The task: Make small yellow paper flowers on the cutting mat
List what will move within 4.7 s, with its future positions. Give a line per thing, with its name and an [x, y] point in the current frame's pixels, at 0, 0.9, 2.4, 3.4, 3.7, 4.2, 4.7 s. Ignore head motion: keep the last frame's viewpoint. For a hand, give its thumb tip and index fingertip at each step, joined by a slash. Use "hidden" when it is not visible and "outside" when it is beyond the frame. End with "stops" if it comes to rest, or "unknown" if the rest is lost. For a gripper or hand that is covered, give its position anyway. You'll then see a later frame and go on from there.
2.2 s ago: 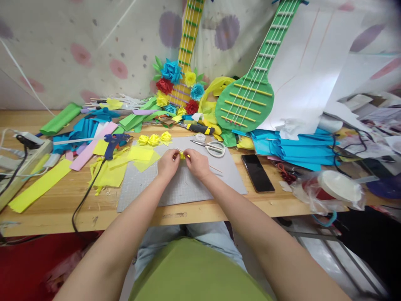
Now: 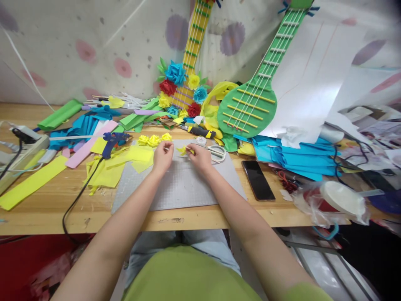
thin wooden skewer: [200, 154] [204, 166] [202, 163] stops
left hand: [174, 145]/[174, 144] [182, 153]/[181, 154] [183, 152]/[184, 152] [181, 152]/[179, 150] [180, 150]/[179, 150] [183, 149]/[180, 150] [185, 149]/[180, 152]
right hand: [189, 151]/[186, 149] [187, 157]/[187, 158] [186, 154]/[186, 153] [187, 155]/[189, 147] [186, 154]/[189, 147] [188, 155]/[189, 154] [185, 155]/[184, 153]

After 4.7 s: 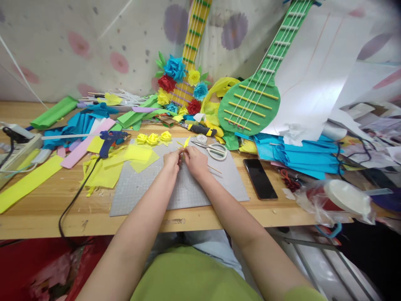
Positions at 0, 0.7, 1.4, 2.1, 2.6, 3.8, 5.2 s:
yellow crepe paper flower piece: [184, 145] [185, 148] [183, 152] [182, 152] [182, 154] [181, 152] [177, 150]
left hand: [185, 148]/[180, 151] [184, 153]/[183, 154] [179, 150]/[177, 150] [181, 154]/[179, 152] [180, 155]/[180, 153] [182, 155]/[180, 155] [178, 155]/[176, 156]

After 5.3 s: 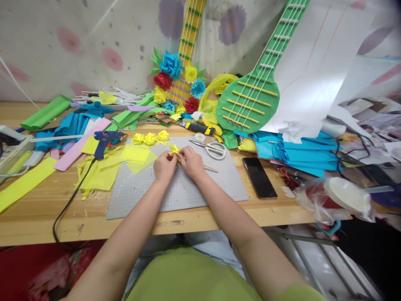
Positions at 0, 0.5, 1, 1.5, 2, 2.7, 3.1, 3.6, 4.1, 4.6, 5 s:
yellow crepe paper flower piece: [175, 150] [177, 151] [180, 153] [182, 154] [183, 151] [181, 150] [179, 152] [180, 151] [178, 149] stops
thin wooden skewer: [196, 163] [197, 164] [201, 160] [202, 158] [203, 156] [201, 159] [203, 160] [202, 162] stops
left hand: [175, 154]/[175, 155] [177, 155]/[178, 154] [175, 148]/[174, 145] [180, 151]/[180, 153] [181, 151]/[181, 151] [179, 149]/[178, 150] [177, 151]/[177, 152] stops

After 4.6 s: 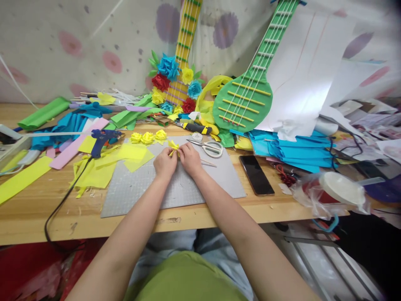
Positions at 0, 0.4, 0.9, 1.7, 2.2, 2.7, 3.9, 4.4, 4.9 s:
thin wooden skewer: [195, 159] [196, 159] [197, 161] [194, 162] [204, 162] [197, 163] [196, 161] stops
left hand: [175, 151]/[174, 151] [178, 152]/[176, 152] [177, 153]/[175, 153] [174, 152]/[173, 152] [162, 148]/[163, 146] [169, 149]/[170, 149] [181, 154]/[178, 151] [170, 151]/[168, 146] [173, 153]/[170, 147]
right hand: [179, 151]/[178, 151] [179, 150]/[180, 151] [178, 151]/[179, 152] [181, 154]/[180, 153] [187, 153]/[188, 153] [179, 158]/[180, 152] [184, 153]/[182, 149] [182, 155]/[178, 152] [178, 152]/[178, 152]

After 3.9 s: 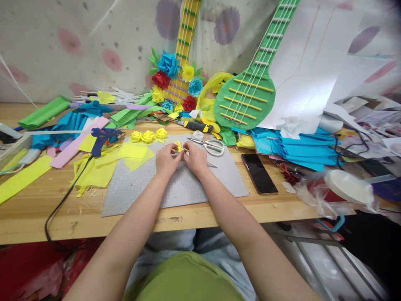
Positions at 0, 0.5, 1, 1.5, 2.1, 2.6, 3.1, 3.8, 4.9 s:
left hand: [182, 152]/[178, 149] [171, 150]/[169, 144] [173, 151]/[171, 145] [174, 153]/[172, 144] [175, 151]/[172, 145] [175, 152]/[173, 146] [174, 154]/[176, 146] [175, 153]/[177, 146] [175, 152]/[179, 148]

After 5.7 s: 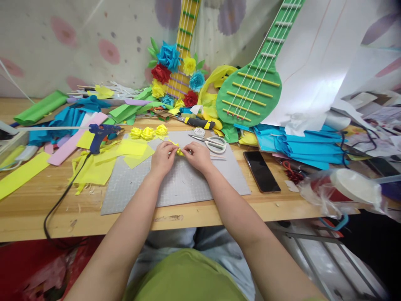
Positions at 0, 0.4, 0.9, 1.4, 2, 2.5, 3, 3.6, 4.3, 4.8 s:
yellow crepe paper flower piece: [179, 150] [178, 148] [175, 141] [179, 136] [179, 135] [182, 133] [180, 136] [178, 135] [176, 137] [169, 138]
thin wooden skewer: [202, 156] [203, 156] [203, 161] [202, 160] [192, 156] [193, 158] [191, 159] [189, 157] [190, 164] [186, 160]
left hand: [176, 150]/[179, 149] [173, 147]/[173, 145] [178, 144]/[178, 147] [178, 143]/[176, 146] [176, 142]/[174, 144] [178, 140]/[176, 142] [177, 139]/[175, 141] [175, 138]/[171, 139] [174, 138]/[163, 144] [172, 136]/[163, 145]
right hand: [182, 150]/[183, 152] [185, 148]/[186, 150] [181, 146]/[181, 148] [179, 147]/[178, 148] [190, 142]/[188, 136] [182, 144]/[181, 134] [182, 143]/[181, 134] [179, 144]/[179, 138] [175, 155]/[182, 154] [179, 151]/[178, 157]

